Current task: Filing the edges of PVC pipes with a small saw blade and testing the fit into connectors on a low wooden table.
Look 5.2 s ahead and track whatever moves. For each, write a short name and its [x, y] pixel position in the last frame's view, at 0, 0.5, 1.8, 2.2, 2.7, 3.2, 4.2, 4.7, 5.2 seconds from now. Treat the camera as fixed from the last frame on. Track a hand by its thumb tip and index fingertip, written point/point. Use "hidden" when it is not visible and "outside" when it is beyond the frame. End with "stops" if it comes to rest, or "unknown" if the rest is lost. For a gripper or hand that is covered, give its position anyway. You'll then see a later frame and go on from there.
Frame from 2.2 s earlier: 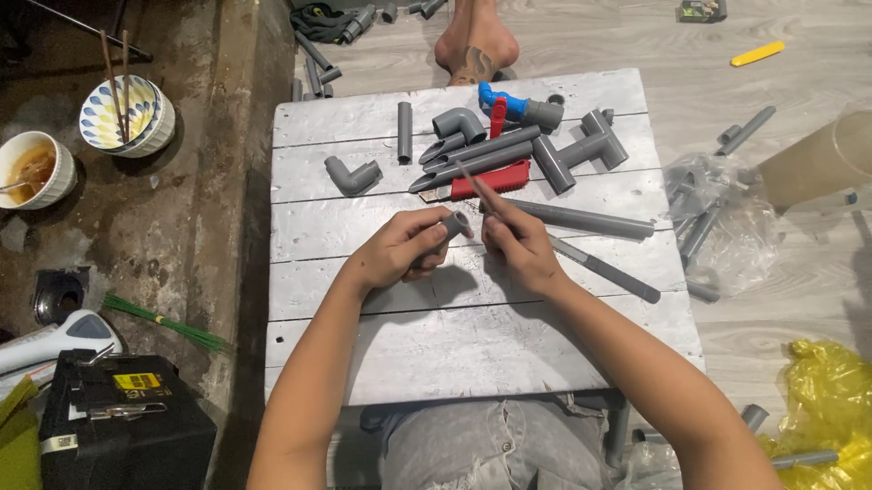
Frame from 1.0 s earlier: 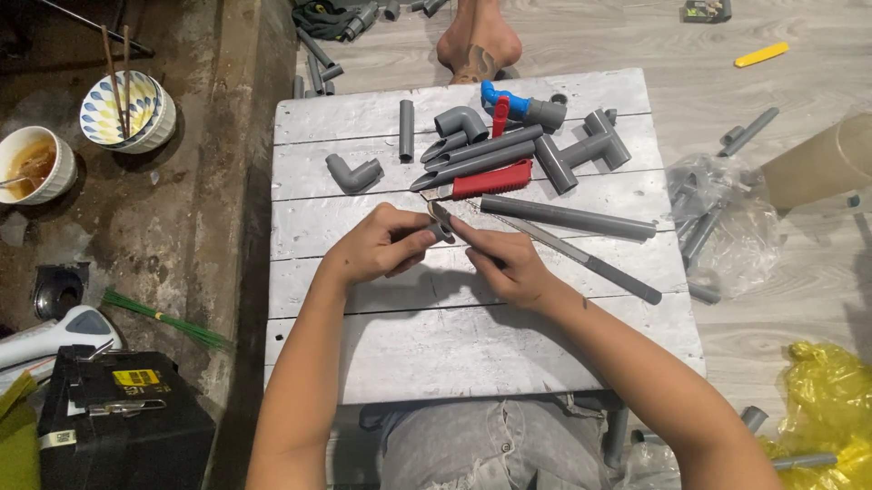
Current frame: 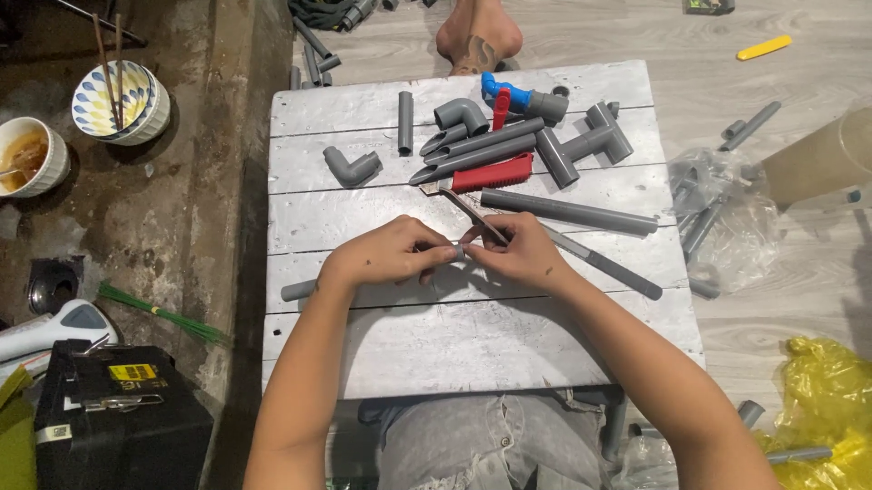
gray PVC pipe: [375, 272] [377, 269] [382, 273] [382, 275] [384, 276] [382, 275] [385, 259] stops
small metal blade: [477, 218] [487, 210] [494, 211] [483, 221] [483, 224] [484, 222] [489, 231] [486, 227] [486, 222]
left hand: [448, 250]/[457, 258] [443, 248]/[448, 266] [446, 249]/[436, 279] [444, 255]/[443, 280] [452, 256]/[445, 283] [447, 253]/[453, 272] [452, 246]/[462, 236] stops
right hand: [467, 252]/[469, 245] [471, 243]/[467, 227] [480, 230]/[472, 233] [468, 250]/[469, 247] [470, 250]/[479, 245] [472, 252]/[472, 252] [469, 253]/[468, 252] [469, 250]/[470, 248] [469, 250]/[466, 241]

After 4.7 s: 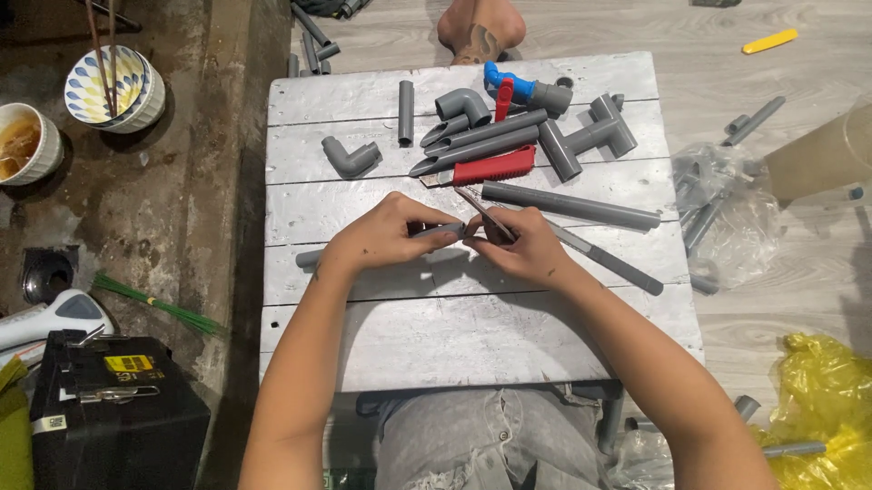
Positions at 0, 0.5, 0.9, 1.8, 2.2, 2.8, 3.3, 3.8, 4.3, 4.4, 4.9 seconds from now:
gray PVC pipe: [381, 246] [380, 243] [381, 244] [383, 248] [384, 251] [391, 244] [373, 211] [384, 236] [386, 220] [379, 217] [379, 243]
small metal blade: [486, 216] [486, 211] [485, 210] [496, 207] [489, 213] [463, 194] [476, 185] [473, 199] [465, 207] [463, 210] [460, 203]
left hand: [452, 235]/[460, 224] [450, 233]/[458, 220] [453, 238]/[463, 224] [448, 220]/[462, 219] [451, 223]/[464, 231] [458, 210]/[455, 222] [416, 178]/[424, 168] [446, 207]/[460, 193] [433, 186]/[445, 177] [423, 181]/[440, 162] [444, 211]/[458, 211]
right hand: [469, 239]/[470, 237] [469, 240]/[466, 230] [473, 237]/[471, 234] [476, 232]/[473, 224] [468, 236]/[476, 237] [476, 219]/[457, 168] [488, 208]/[468, 162] [479, 218]/[461, 170] [474, 232]/[453, 189] [474, 230]/[453, 187] [468, 228]/[448, 180]

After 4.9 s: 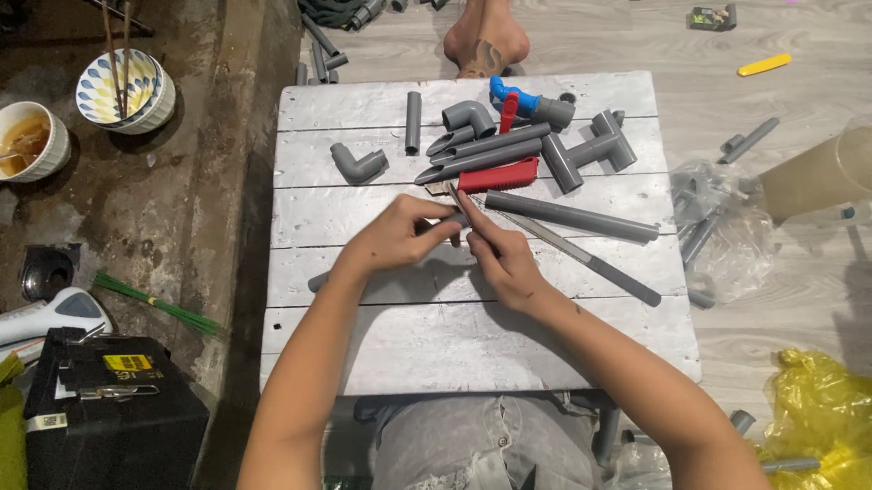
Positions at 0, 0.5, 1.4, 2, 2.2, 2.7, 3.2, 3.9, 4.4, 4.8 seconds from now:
gray PVC pipe: [388, 252] [378, 243] [567, 408] [610, 422] [625, 427] [662, 439] [410, 240] [394, 236] [397, 228] [384, 224]
small metal blade: [467, 215] [465, 223] [482, 217] [479, 225] [480, 223] [478, 220] [490, 202] [486, 205] [485, 202] [477, 211]
left hand: [452, 223]/[465, 222] [439, 215]/[451, 222] [547, 410]/[586, 359] [713, 453]/[748, 390] [677, 460]/[716, 393] [632, 456]/[677, 381] [465, 203]/[473, 204] [463, 210]/[463, 190] [471, 217]/[471, 196] [451, 194]/[449, 174]
right hand: [475, 239]/[457, 192] [472, 244]/[453, 199] [483, 239]/[468, 189] [480, 237]/[460, 192] [482, 237]/[462, 193] [483, 235]/[465, 193] [495, 223]/[481, 177] [494, 222]/[477, 180] [490, 221]/[477, 177] [486, 231]/[469, 186]

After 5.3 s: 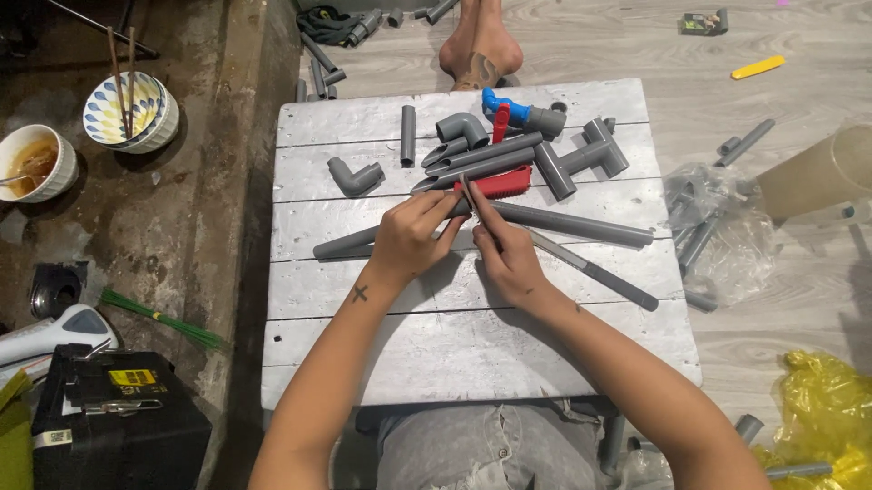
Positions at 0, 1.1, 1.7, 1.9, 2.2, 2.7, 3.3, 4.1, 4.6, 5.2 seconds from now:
small metal blade: [476, 210] [494, 226] [508, 215] [496, 227] [505, 220] [498, 228] [479, 205] [480, 207] [503, 205] [474, 213]
left hand: [461, 215]/[461, 194] [466, 224]/[472, 208] [466, 224]/[472, 206] [466, 224]/[471, 205] [466, 224]/[472, 204] [463, 215]/[465, 192] [471, 218]/[468, 195] [465, 216]/[461, 191] [450, 200]/[447, 176] [459, 207]/[459, 188]
right hand: [479, 232]/[468, 182] [478, 234]/[472, 224] [489, 224]/[487, 220] [477, 233]/[474, 221] [485, 227]/[482, 222] [483, 232]/[473, 213] [487, 226]/[473, 178] [490, 225]/[473, 181] [507, 220]/[490, 177] [479, 239]/[465, 189]

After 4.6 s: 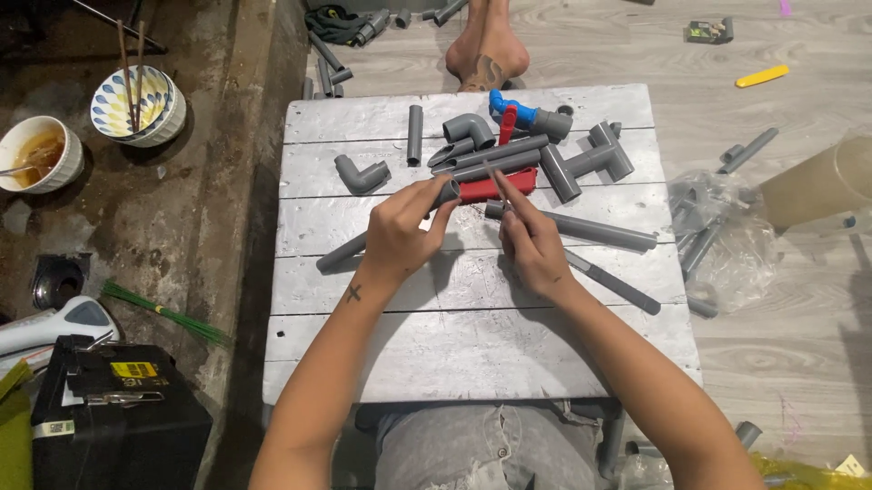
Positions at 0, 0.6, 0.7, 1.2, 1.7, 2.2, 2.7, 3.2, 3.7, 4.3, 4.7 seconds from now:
gray PVC pipe: [388, 227] [394, 222] [384, 217] [389, 218] [394, 221] [393, 230] [397, 235] [387, 230] [390, 237] [386, 236] [392, 247]
small metal blade: [505, 201] [477, 210] [471, 215] [476, 204] [479, 205] [480, 208] [476, 208] [474, 215] stops
left hand: [453, 196]/[451, 172] [461, 204]/[462, 184] [451, 194]/[450, 173] [463, 197]/[460, 173] [465, 201]/[464, 180] [465, 205]/[463, 184] [468, 210]/[461, 192] [463, 205]/[458, 186] [465, 217]/[457, 208] [464, 210]/[457, 209] [469, 222]/[454, 233]
right hand: [509, 217]/[493, 173] [482, 235]/[469, 185] [483, 238]/[465, 190] [484, 228]/[471, 178] [485, 227]/[472, 177] [487, 229]/[471, 181] [486, 230]/[468, 182] [484, 236]/[465, 188] stops

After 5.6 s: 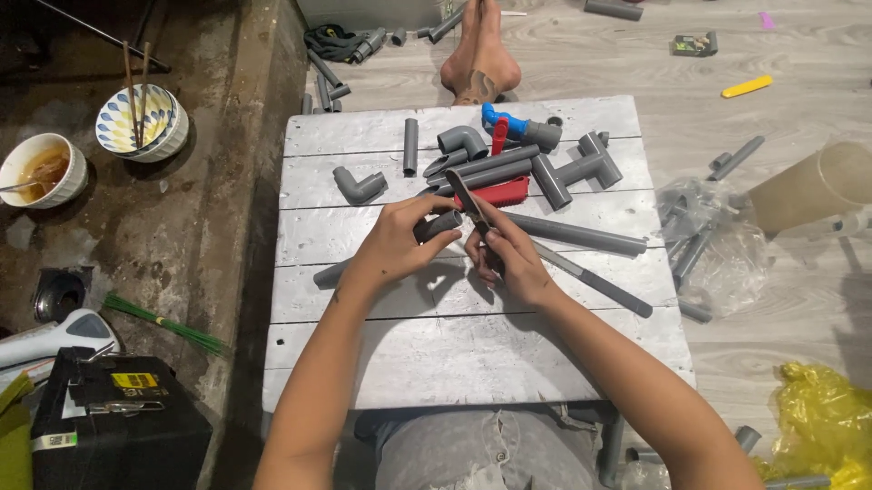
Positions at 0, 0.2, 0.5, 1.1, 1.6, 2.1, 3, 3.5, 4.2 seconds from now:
small metal blade: [473, 211] [475, 209] [461, 225] [462, 221] [463, 221] [455, 224] stops
left hand: [457, 234]/[457, 209] [454, 230]/[457, 211] [451, 226]/[449, 218] [464, 221]/[445, 238] [464, 229]/[441, 242] [461, 239]/[446, 247] [454, 225]/[442, 237] [450, 227]/[440, 239] [452, 232]/[439, 245]
right hand: [490, 234]/[468, 194] [493, 237]/[475, 194] [475, 257]/[455, 209] [482, 256]/[459, 209] [486, 255]/[460, 208] [481, 257]/[454, 212] stops

